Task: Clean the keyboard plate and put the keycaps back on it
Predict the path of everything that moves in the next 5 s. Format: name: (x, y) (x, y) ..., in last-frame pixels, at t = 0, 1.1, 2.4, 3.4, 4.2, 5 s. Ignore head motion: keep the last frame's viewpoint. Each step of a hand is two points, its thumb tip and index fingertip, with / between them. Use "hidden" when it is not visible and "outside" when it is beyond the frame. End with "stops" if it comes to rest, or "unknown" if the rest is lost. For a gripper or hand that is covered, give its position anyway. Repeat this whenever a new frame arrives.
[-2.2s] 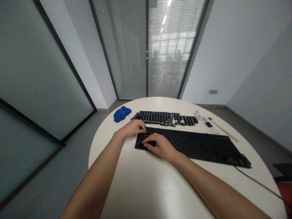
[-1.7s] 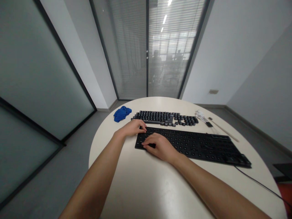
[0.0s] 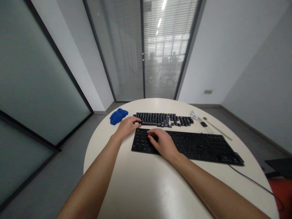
small black keycap: (138, 123) (151, 131) (148, 141) (145, 146) stops
left hand: (140, 125)/(141, 122) (151, 131)/(153, 125) (146, 128)/(148, 128) (145, 135)/(147, 131) stops
right hand: (150, 136)/(148, 134) (150, 135)/(150, 130) (148, 144)/(146, 140) (145, 147)/(144, 147) (144, 147)/(143, 147) (146, 149)/(146, 151)

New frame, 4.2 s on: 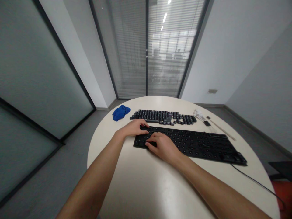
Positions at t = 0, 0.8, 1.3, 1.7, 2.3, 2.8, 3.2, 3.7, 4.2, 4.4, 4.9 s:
black spacebar keycap: (151, 121) (151, 121) (151, 121) (151, 121) (150, 121) (149, 123) (152, 120) (159, 135) (162, 144) stops
left hand: (148, 132)/(149, 128) (147, 132)/(149, 128) (147, 125)/(148, 124) (141, 121)/(146, 117) (141, 122)/(143, 121) (138, 123)/(142, 122) (141, 119)/(144, 118) (153, 138)/(156, 136) (155, 146)/(155, 144) stops
right hand: (147, 143)/(146, 143) (148, 145)/(148, 147) (149, 144)/(149, 148) (148, 145)/(148, 148) (148, 146)/(148, 147) (149, 144)/(147, 145) (162, 127)/(160, 122) (164, 137)/(161, 134) (170, 148)/(164, 145) (171, 149)/(165, 145) (172, 148)/(167, 149)

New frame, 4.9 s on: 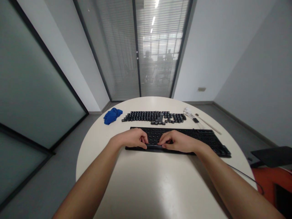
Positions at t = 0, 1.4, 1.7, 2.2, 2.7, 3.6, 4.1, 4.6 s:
black keyboard: (176, 142) (176, 142) (176, 142) (176, 142) (171, 142) (169, 142) (169, 142) (166, 142)
black spacebar keycap: (154, 146) (154, 148) (153, 149) (153, 149) (146, 149) (141, 148) stops
small black keycap: (153, 123) (153, 123) (153, 123) (153, 123) (153, 123) (153, 123) (152, 123) (158, 137)
left hand: (146, 149)/(147, 146) (147, 149)/(146, 146) (146, 150)/(146, 147) (146, 150)/(146, 148) (150, 138)/(142, 142) (151, 133)/(149, 129) (150, 133)/(147, 128) (147, 132)/(145, 129)
right hand: (162, 147)/(158, 148) (163, 149)/(157, 148) (160, 149)/(157, 148) (160, 150)/(158, 149) (154, 150)/(152, 150) (157, 127)/(155, 125) (153, 124)/(152, 122) (160, 138)/(155, 136)

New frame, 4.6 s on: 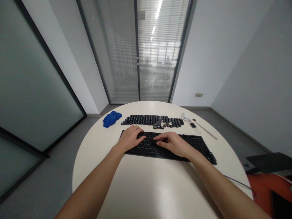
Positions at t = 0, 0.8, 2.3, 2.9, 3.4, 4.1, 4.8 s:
black keyboard: (164, 147) (163, 146) (162, 146) (162, 146) (155, 144) stops
small black keycap: (156, 141) (159, 152) (159, 153) (155, 155) hidden hidden hidden
small black keycap: (155, 127) (155, 127) (155, 127) (155, 127) (154, 127) (153, 128) (155, 148)
left hand: (145, 136)/(144, 133) (154, 153)/(157, 146) (157, 155)/(157, 154) (155, 156)/(155, 153) (150, 152)/(149, 149) stops
right hand: (158, 143)/(153, 140) (161, 153)/(158, 154) (161, 154)/(161, 155) (161, 133)/(159, 131) (156, 128)/(153, 126) (154, 129)/(152, 128) (159, 151)/(152, 148)

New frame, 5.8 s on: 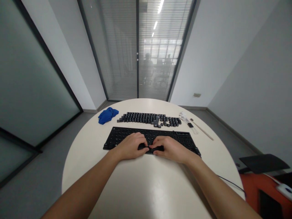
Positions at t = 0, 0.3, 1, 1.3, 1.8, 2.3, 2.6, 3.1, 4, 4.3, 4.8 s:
small black keycap: (156, 126) (156, 126) (156, 126) (156, 126) (156, 126) (156, 126) (155, 125) (153, 127) (157, 149) (156, 149) (159, 150)
left hand: (148, 149)/(147, 148) (150, 146)/(148, 145) (152, 147)/(149, 133) (152, 147)/(147, 130) (152, 147)/(148, 132) (152, 147)/(147, 133) (152, 147)/(147, 132) (152, 148)/(148, 132) (152, 147)/(148, 133) (153, 147)/(148, 132) (157, 150)/(153, 134)
right hand: (155, 153)/(148, 149) (155, 151)/(148, 142) (154, 152)/(154, 149) (154, 151)/(154, 150) (156, 148)/(153, 147) (158, 129)/(157, 125) (157, 126)/(155, 124) (155, 127)/(153, 125) (159, 149)/(156, 151) (158, 148)/(156, 151) (160, 147)/(159, 149)

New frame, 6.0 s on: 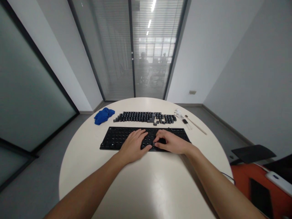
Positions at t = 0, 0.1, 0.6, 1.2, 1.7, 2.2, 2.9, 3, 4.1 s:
small black keycap: (155, 124) (155, 124) (155, 124) (155, 124) (155, 124) (155, 124) (154, 124) (153, 124) (159, 144)
right hand: (156, 144)/(155, 144) (155, 145)/(155, 145) (156, 147)/(157, 146) (155, 147)/(156, 147) (155, 148)/(155, 148) (158, 131)/(156, 130) (155, 125)/(153, 124) (155, 125)/(153, 124) (160, 147)/(158, 145)

